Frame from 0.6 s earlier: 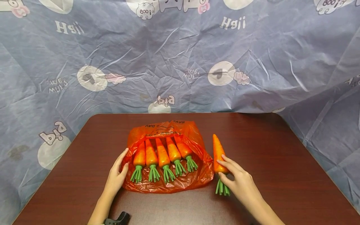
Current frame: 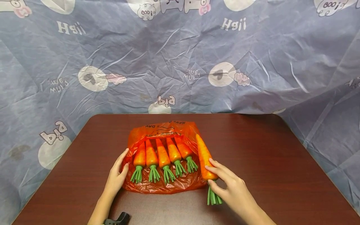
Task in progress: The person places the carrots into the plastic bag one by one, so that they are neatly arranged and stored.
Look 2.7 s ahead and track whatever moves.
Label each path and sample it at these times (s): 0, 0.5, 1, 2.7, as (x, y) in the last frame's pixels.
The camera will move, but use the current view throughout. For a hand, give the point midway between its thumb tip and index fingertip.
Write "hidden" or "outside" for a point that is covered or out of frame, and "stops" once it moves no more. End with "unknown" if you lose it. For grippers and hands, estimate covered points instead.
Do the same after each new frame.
orange toy carrot with green leaves: (207, 166) (192, 172) (185, 163) (186, 153)
right hand: (212, 175) (196, 180) (187, 169) (184, 162)

